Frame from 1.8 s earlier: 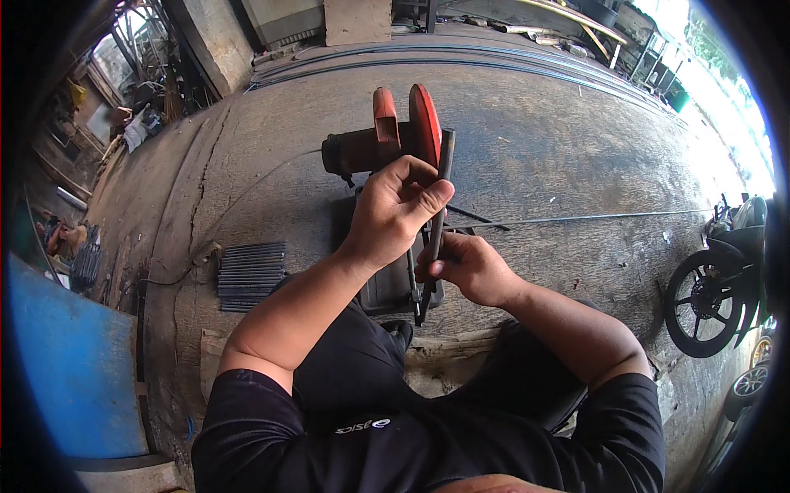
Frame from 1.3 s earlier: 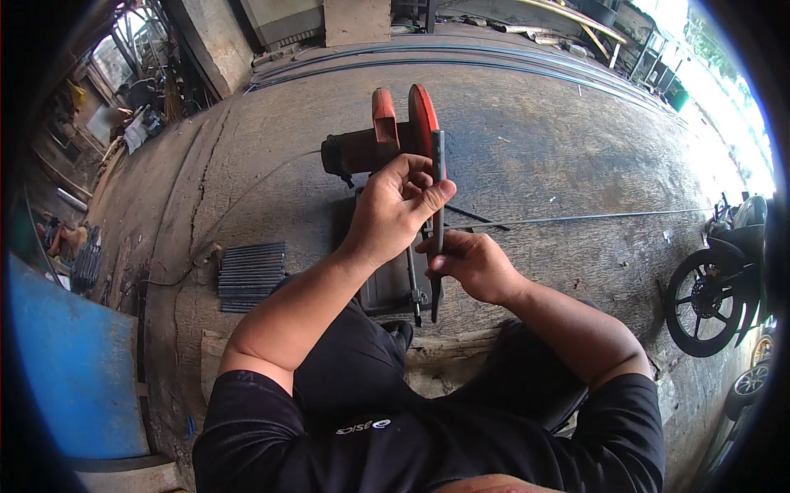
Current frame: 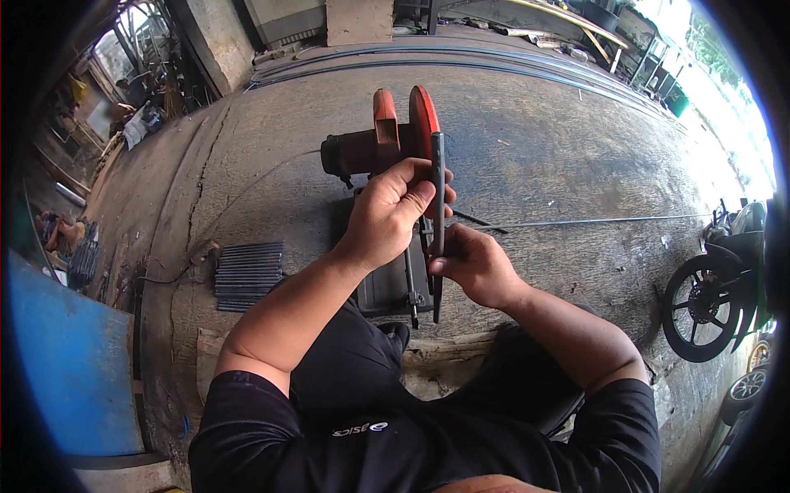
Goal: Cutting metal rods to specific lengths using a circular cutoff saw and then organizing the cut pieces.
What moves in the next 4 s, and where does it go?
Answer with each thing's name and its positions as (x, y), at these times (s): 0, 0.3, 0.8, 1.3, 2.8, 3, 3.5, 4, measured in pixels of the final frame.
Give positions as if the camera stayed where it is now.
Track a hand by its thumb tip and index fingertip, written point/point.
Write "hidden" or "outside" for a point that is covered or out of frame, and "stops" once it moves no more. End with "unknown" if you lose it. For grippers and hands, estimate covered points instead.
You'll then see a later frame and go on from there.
short steel rod: (438, 226) (438, 225) (472, 213) (454, 247) (434, 258) stops
left hand: (432, 181)/(447, 179) (434, 181)/(445, 179) (454, 150)/(445, 150) (388, 97)/(386, 96) (367, 93)/(376, 99) stops
right hand: (432, 264)/(431, 250) (430, 261)/(434, 250) (470, 212)/(461, 212) (458, 228)/(451, 235) (430, 236)/(428, 246) stops

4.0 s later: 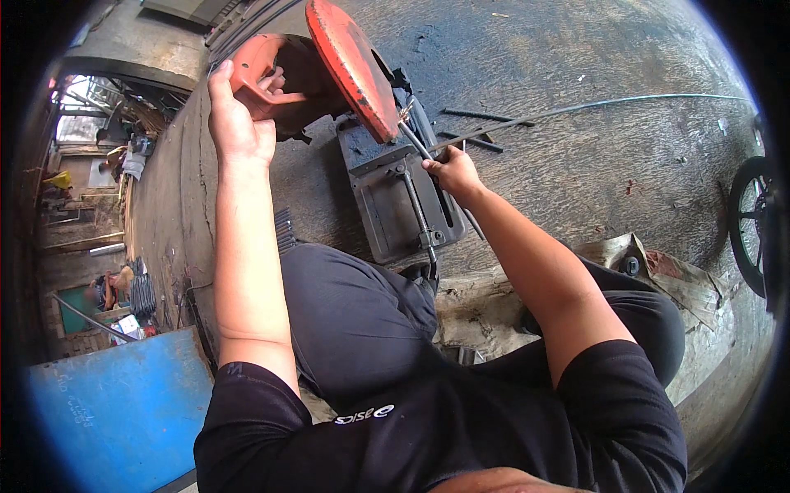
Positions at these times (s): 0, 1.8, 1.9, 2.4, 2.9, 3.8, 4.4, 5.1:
short steel rod: (441, 177) (436, 186) (438, 188) (438, 181) (458, 155) (244, 221) (209, 225) (321, 259)
left hand: (223, 65)/(256, 53) (223, 65)/(256, 54) (223, 64)/(257, 53) (223, 65)/(258, 54) (222, 66)/(258, 57) (183, 193)/(195, 185) (92, 274)/(117, 181) (183, 261)/(222, 199)
right hand: (423, 164)/(437, 166) (424, 166)/(423, 177) (423, 166)/(426, 174) (419, 167)/(433, 174) (451, 129)/(444, 145) (260, 211)/(266, 211) (220, 237)/(226, 237) (332, 283)/(337, 256)

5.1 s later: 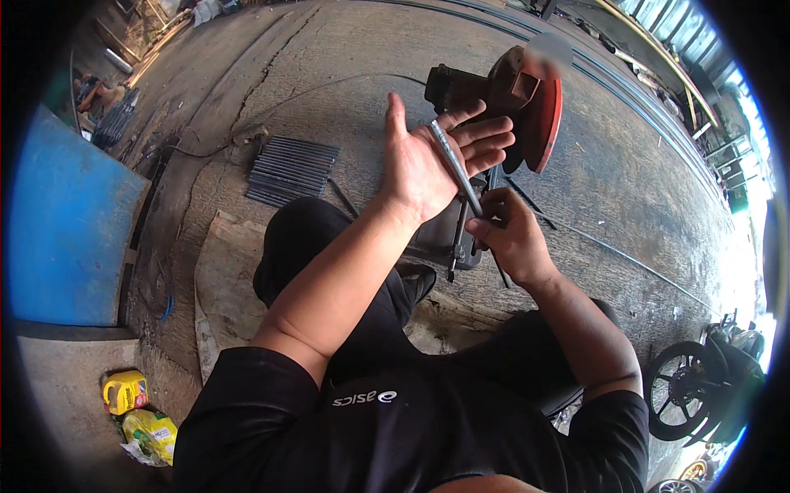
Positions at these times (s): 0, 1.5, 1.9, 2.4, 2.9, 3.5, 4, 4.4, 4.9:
short steel rod: (472, 200) (532, 129) (475, 140) (471, 138) (463, 144) (491, 131) (333, 45) (272, 130) (271, 207)
left hand: (386, 95)/(486, 107) (355, 111)/(418, 103) unknown
right hand: (471, 220)/(479, 207) (572, 147)/(561, 142) (510, 155)/(507, 144) (509, 153)/(502, 153) (505, 158)/(496, 148) (518, 133)/(507, 131) (350, 53)/(357, 65) (290, 151)/(299, 141) (292, 213)/(294, 212)

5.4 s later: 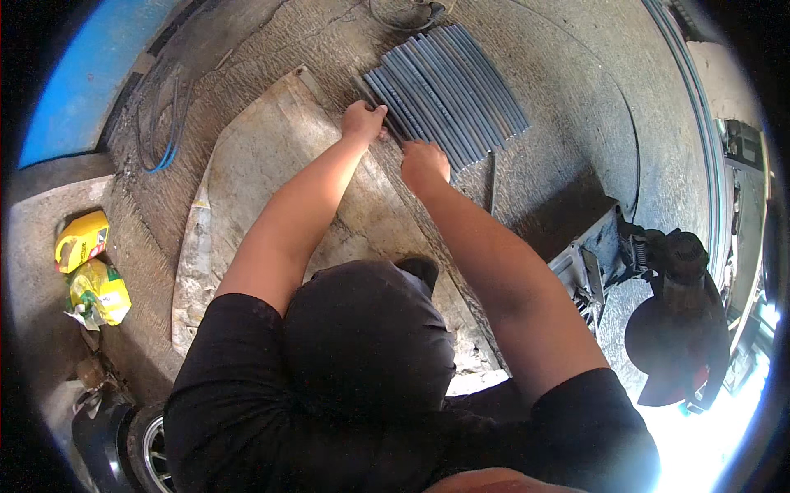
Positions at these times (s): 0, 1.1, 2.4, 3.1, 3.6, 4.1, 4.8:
dark steel rod: (492, 191) (492, 191) (492, 191) (487, 203) (486, 211) (489, 207) (494, 209)
left hand: (385, 107)/(376, 116) (386, 106)/(378, 118) (390, 112)/(380, 123) (490, 198)/(479, 194) (492, 210)/(473, 203) (494, 208)/(477, 205) (503, 212)/(488, 221)
right hand: (409, 156)/(407, 152) (452, 158)/(451, 147) (421, 170)/(435, 166) (492, 211)/(481, 218) (494, 237)/(484, 242) (491, 241)/(487, 240) (512, 224)/(503, 224)

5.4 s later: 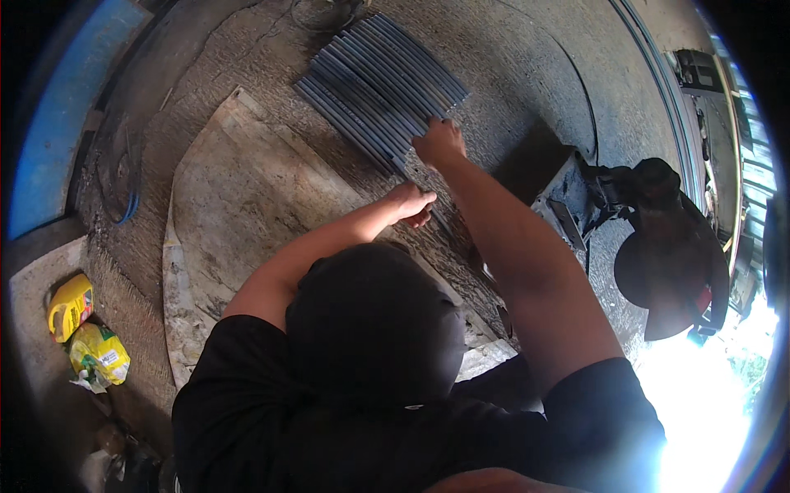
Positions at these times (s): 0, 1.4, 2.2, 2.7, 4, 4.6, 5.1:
dark steel rod: (438, 222) (438, 222) (416, 212) (400, 205) (444, 195) stops
row of cut steel rods: (380, 90) (380, 90) (366, 100) (368, 105) (364, 106) stops
left hand: (435, 194)/(428, 210) (334, 127)/(327, 125) (333, 148)/(294, 136) (358, 127)/(329, 103) (339, 148)/(321, 122) (336, 170)/(325, 142) (355, 165)/(346, 137)
right hand: (415, 140)/(435, 123) (372, 135)/(396, 88) (344, 185)/(334, 155) (393, 212)/(403, 191) (374, 194)/(370, 166) (350, 215)/(349, 177) (376, 219)/(383, 200)

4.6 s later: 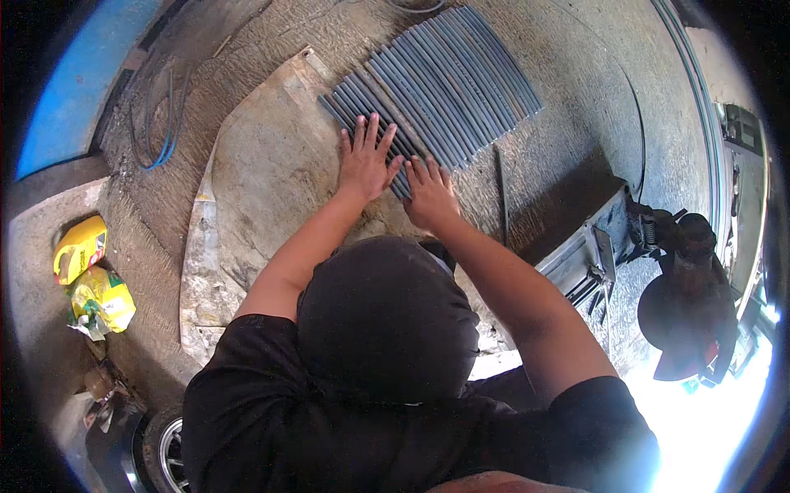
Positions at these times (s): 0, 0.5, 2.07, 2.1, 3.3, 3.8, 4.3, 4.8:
dark steel rod: (504, 201) (504, 201) (502, 207) (502, 208) (500, 208) (483, 205) (462, 183) (460, 173)
left hand: (399, 154)/(392, 123) (419, 152)/(415, 122) (469, 219)/(482, 186) (470, 217)/(481, 183) (476, 235)/(477, 229) (440, 172)/(439, 170) (422, 150)/(418, 148) (441, 231)/(431, 231)
right hand: (404, 202)/(410, 164) (431, 211)/(439, 193) (494, 219)/(497, 214) (495, 219)/(499, 215) (495, 224)/(506, 219) (476, 205)/(486, 206) (452, 182)/(459, 192) (452, 171)/(455, 174)

